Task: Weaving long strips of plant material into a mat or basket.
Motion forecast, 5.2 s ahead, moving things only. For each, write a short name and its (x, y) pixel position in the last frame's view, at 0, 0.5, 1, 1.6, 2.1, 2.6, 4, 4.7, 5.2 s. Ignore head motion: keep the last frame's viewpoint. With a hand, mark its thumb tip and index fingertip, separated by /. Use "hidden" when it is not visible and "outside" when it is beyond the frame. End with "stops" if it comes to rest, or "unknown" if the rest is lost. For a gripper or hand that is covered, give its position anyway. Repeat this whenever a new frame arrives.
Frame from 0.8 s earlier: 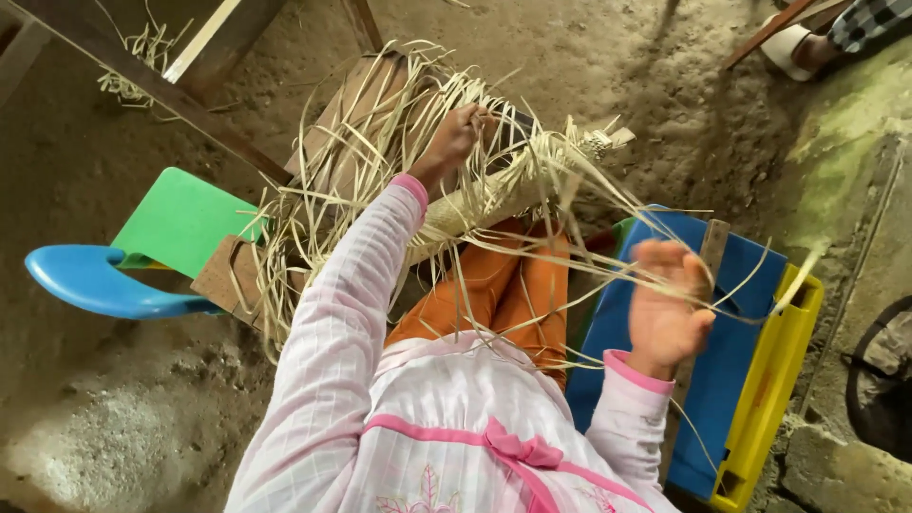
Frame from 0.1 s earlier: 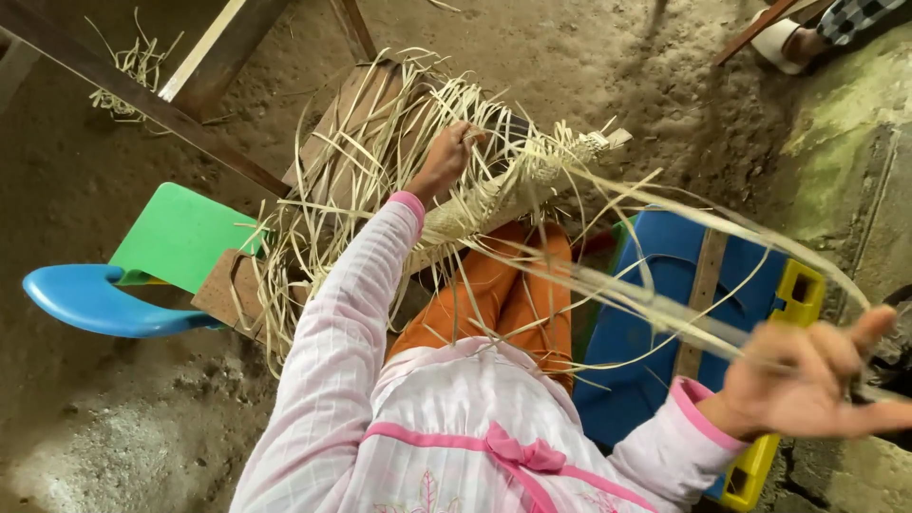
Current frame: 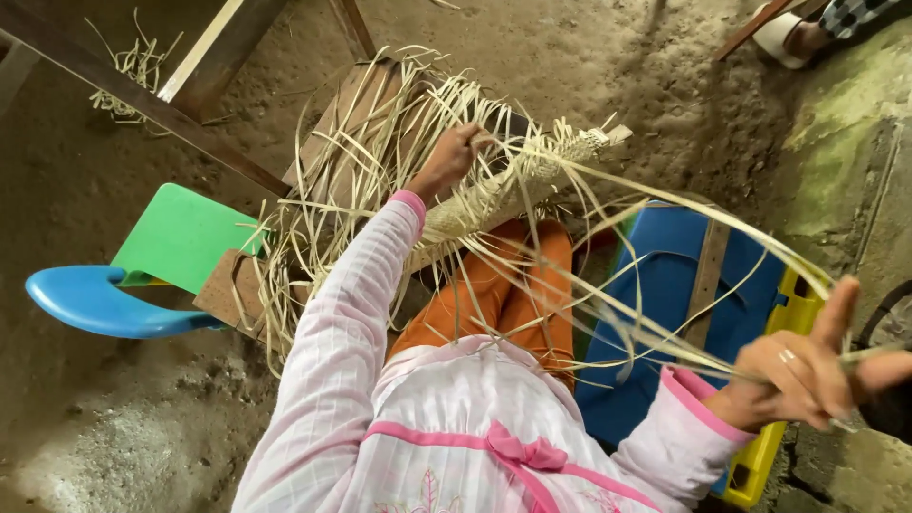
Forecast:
partly woven straw mat with loose strips: (477, 204) (477, 195) (477, 195) (479, 198) (469, 209) (464, 212) (446, 218) (447, 215) (458, 217)
left hand: (488, 137)/(493, 146) (511, 125)/(509, 122) (535, 163)/(529, 153) (529, 27)/(535, 34) (479, 217)/(479, 213) (461, 210)/(457, 213) (242, 256)/(206, 241) (439, 231)/(431, 226) (458, 217)/(458, 221)
right hand: (910, 368)/(848, 280) outside/(836, 500) (560, 284)/(548, 273) (476, 249)/(478, 234) (474, 232)/(470, 226) (470, 228)/(468, 218) (459, 209)/(453, 220) (535, 96)/(540, 106) (490, 204)/(488, 201)

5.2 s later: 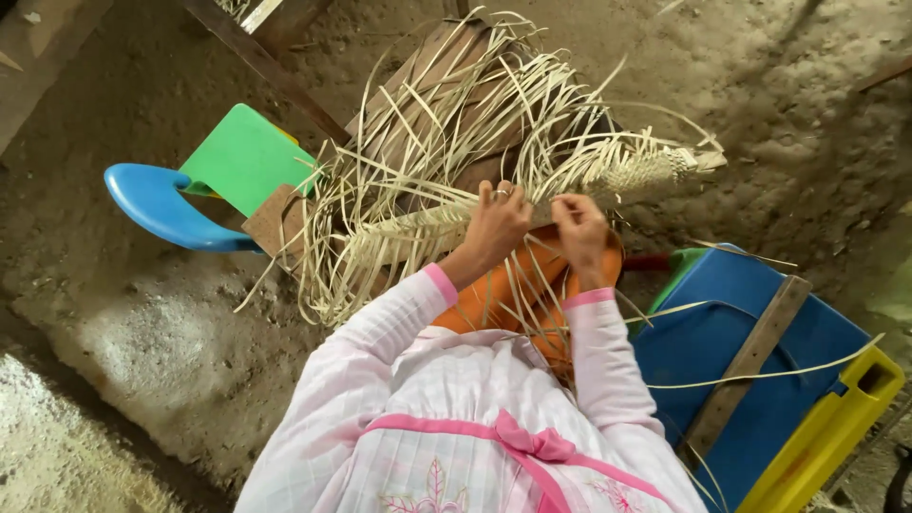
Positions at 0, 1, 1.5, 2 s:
left hand: (521, 209)/(519, 213) (363, 174)/(371, 167) (251, 146)/(281, 119) (510, 203)/(494, 198)
right hand: (559, 201)/(556, 198) (518, 213)/(521, 213) (542, 211)/(541, 202) (538, 208)/(539, 203)

